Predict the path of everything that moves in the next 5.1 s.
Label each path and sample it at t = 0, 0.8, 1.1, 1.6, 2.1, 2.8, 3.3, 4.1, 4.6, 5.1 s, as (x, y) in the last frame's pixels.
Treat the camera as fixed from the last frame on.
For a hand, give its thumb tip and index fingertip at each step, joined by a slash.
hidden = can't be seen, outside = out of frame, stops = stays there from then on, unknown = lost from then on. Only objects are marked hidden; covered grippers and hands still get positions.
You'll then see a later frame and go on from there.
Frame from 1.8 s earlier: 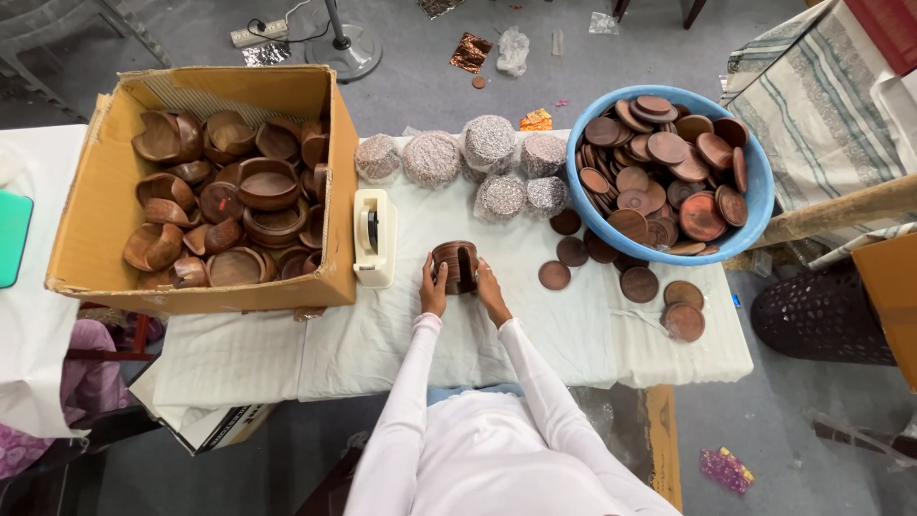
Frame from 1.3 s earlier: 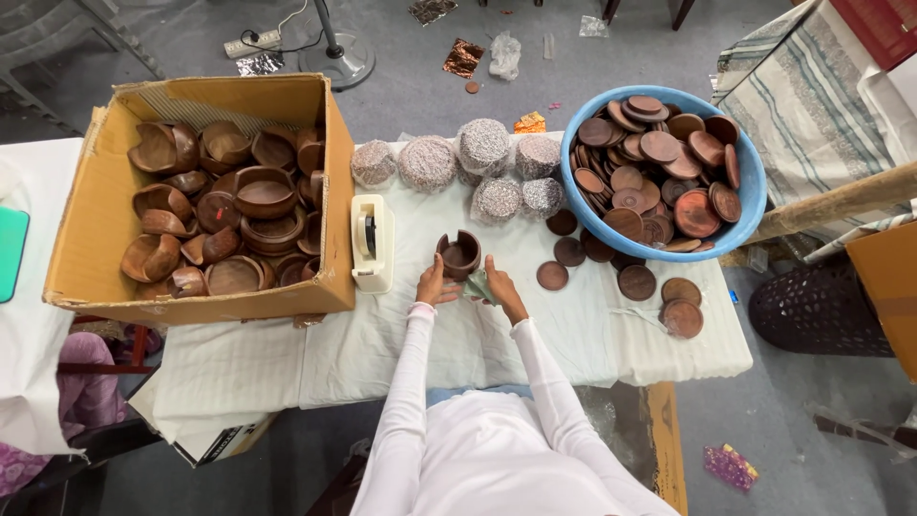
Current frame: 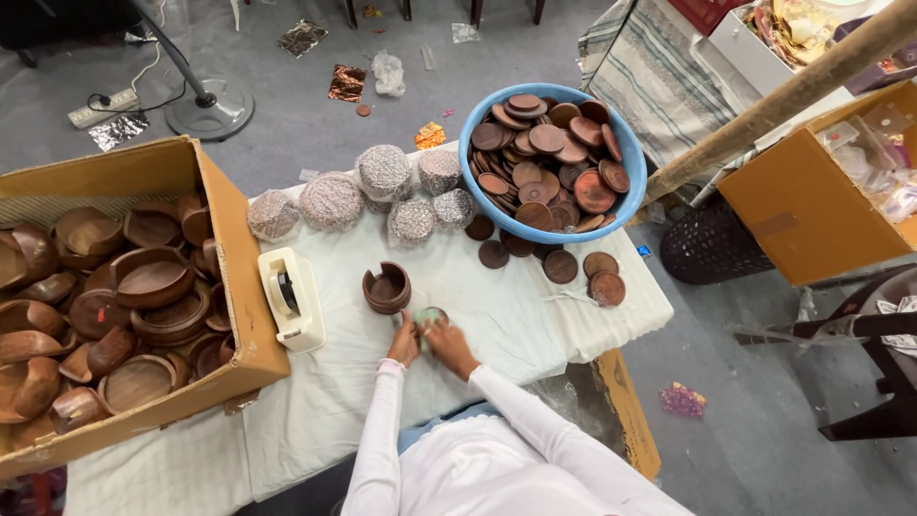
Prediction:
small green cloth: (426, 317) (431, 305) (420, 311) (416, 314) (412, 310) (401, 316) (403, 313) (406, 321) (417, 301) (408, 319)
round wooden coaster: (433, 322) (425, 322) (420, 327) (413, 329) hidden hidden hidden (404, 320) stops
left hand: (406, 305)/(427, 311) (382, 317)/(422, 311) (379, 317)/(422, 308) (367, 328)/(410, 308) (362, 329)/(404, 306) (358, 325)/(404, 301) (371, 325)/(403, 303) (398, 314)/(406, 306) (395, 314)/(403, 306) (391, 313)/(396, 306)
right hand: (427, 342)/(423, 323) (420, 337)/(413, 312) (420, 336)/(411, 313) (414, 336)/(407, 313) (409, 335)/(401, 312) (401, 336)/(393, 316) (399, 329)/(392, 312) (410, 320)/(400, 305) (422, 312)/(410, 301) (425, 331)/(402, 317)

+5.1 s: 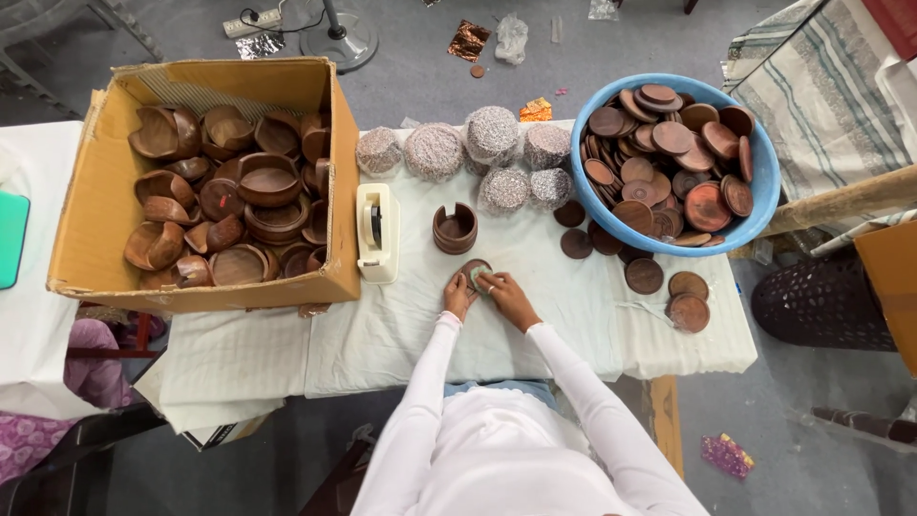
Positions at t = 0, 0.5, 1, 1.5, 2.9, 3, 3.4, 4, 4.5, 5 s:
right hand: (493, 294)/(475, 274) (473, 295)/(463, 274) (467, 290)/(463, 267) (465, 286)/(470, 260) (475, 296)/(470, 273) (486, 294)/(481, 272) (469, 294)/(467, 269) (470, 285)/(471, 261) (476, 281)/(478, 259) (473, 293)/(470, 270)

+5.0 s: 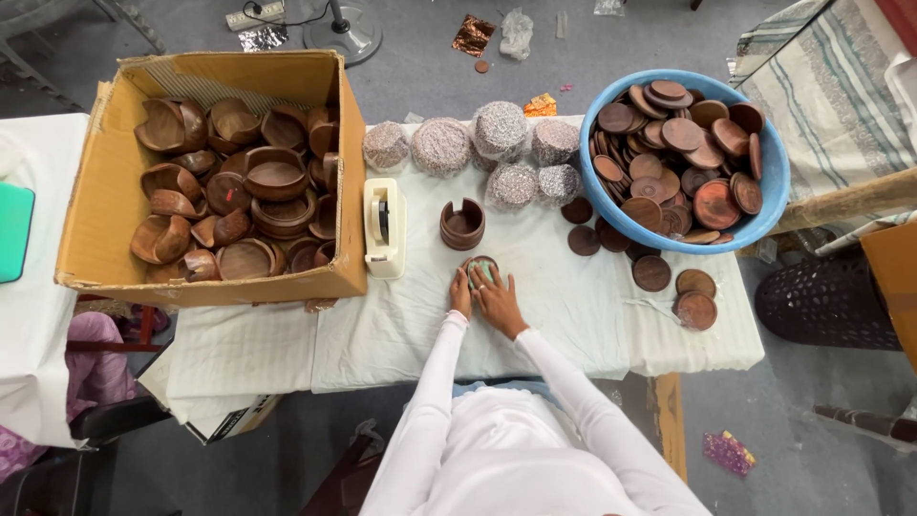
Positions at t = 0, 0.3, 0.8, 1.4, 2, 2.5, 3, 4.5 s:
right hand: (474, 290)/(471, 267) (479, 277)/(483, 255) (469, 282)/(474, 255) (470, 284)/(471, 259) (479, 281)/(476, 258) (482, 274)/(472, 259) (489, 277)/(479, 265) (497, 272)/(487, 258)

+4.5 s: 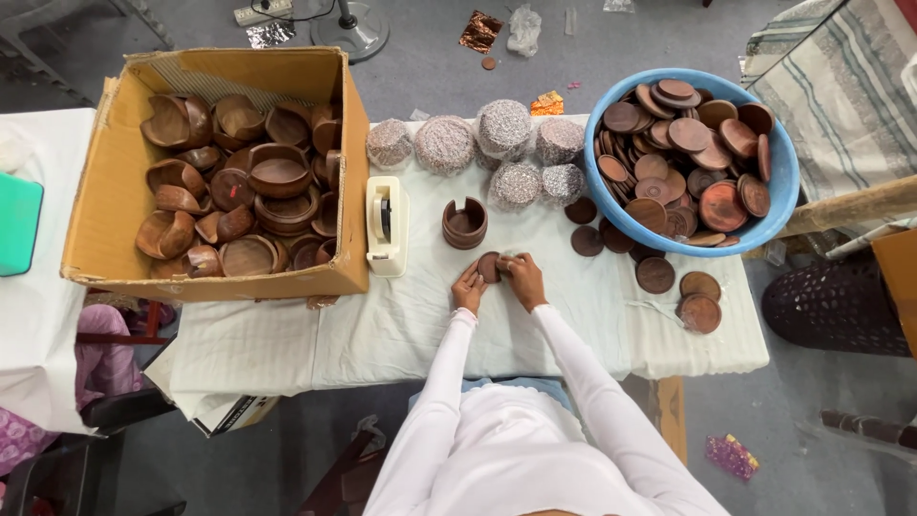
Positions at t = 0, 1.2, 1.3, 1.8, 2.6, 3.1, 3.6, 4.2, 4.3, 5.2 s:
small green cloth: (504, 264) (498, 265) (494, 262) (504, 273) (505, 265) (514, 267) stops
round wooden coaster: (490, 267) (498, 266) (497, 266) (497, 266) (503, 265) (507, 263) (508, 264) (509, 263) (511, 268) (503, 264)
right hand: (506, 271)/(496, 257) (493, 275)/(487, 266) (492, 269)/(485, 259) (502, 276)/(500, 267) (499, 271)/(496, 261) (508, 271)/(507, 260) (518, 262)/(515, 250) (513, 267)/(510, 250) (517, 279)/(517, 259) (507, 272)/(509, 255)

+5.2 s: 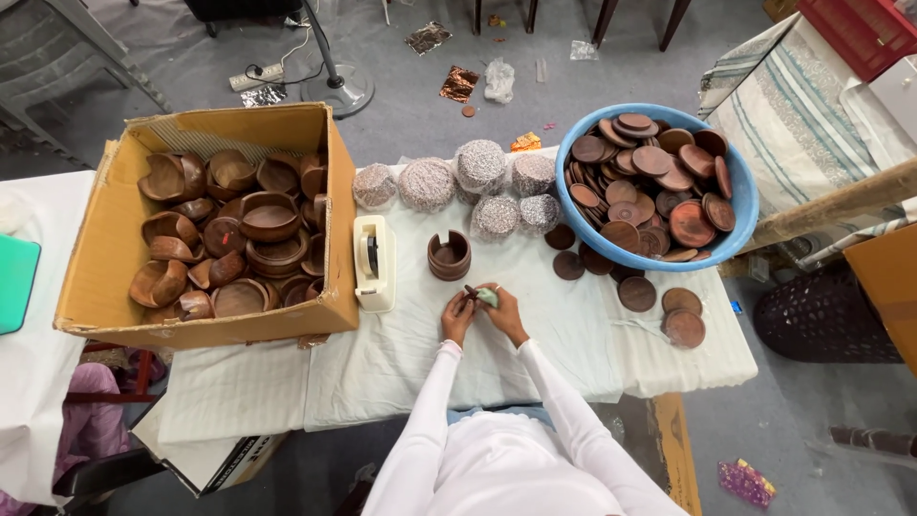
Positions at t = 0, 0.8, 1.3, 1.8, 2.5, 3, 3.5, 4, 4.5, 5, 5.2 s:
small green cloth: (487, 297) (468, 299) (467, 306) (475, 292) (474, 297) (478, 297) (483, 293) (491, 297) (487, 301) (482, 280) (478, 272)
left hand: (470, 298)/(465, 288) (452, 291)/(467, 290) (445, 293)/(464, 293) (447, 294)/(466, 292) (446, 294)/(467, 292) (448, 295)/(469, 292) (448, 296)/(469, 294) (462, 301)/(463, 289) (467, 301)/(464, 288) (465, 292)/(465, 289) (453, 289)/(467, 298)
right hand: (478, 301)/(477, 284) (460, 318)/(457, 296) (470, 317)/(460, 295) (468, 302)/(463, 280) (472, 309)/(466, 287) (477, 304)/(470, 282) (479, 301)/(476, 280) (482, 307)/(481, 285) (483, 307)/(478, 287) (479, 291)/(470, 270) (471, 284)/(470, 261)

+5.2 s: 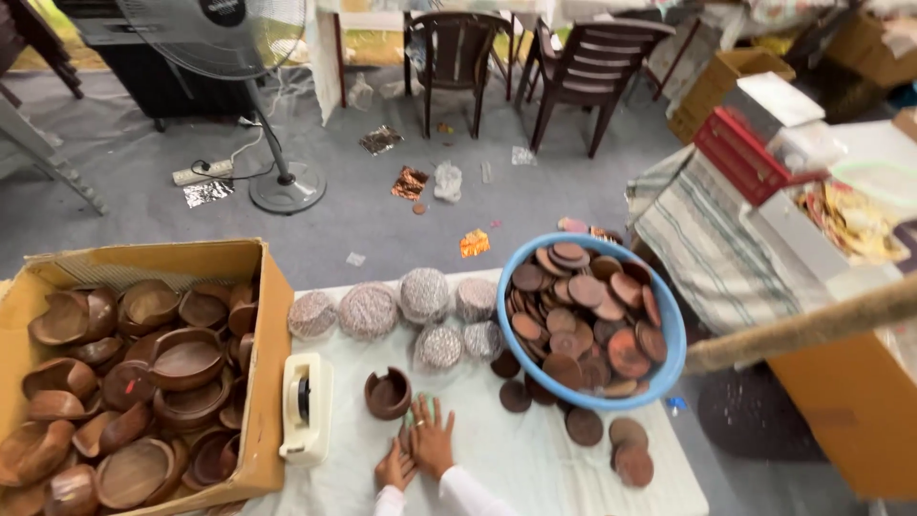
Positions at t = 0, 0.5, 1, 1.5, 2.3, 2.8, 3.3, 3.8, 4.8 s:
small green cloth: (420, 413) (399, 440) (386, 452) (389, 449) (395, 452) (383, 466) (390, 453) (393, 454) (405, 454)
round wooden coaster: (413, 437) (396, 438) (390, 447) (391, 452) (395, 457) (386, 464) (390, 459) stops
left hand: (390, 429)/(406, 437) (366, 427)/(391, 439) (365, 436)/(385, 431) (362, 441)/(401, 446) (353, 454)/(397, 452) stops
right hand: (411, 426)/(413, 399) (401, 466)/(391, 440) (379, 474)/(374, 446) (382, 467)/(375, 444) (386, 470)/(381, 442) (379, 489)/(366, 465) (384, 467)/(379, 441) (392, 468)/(381, 448) (396, 467)/(391, 451)

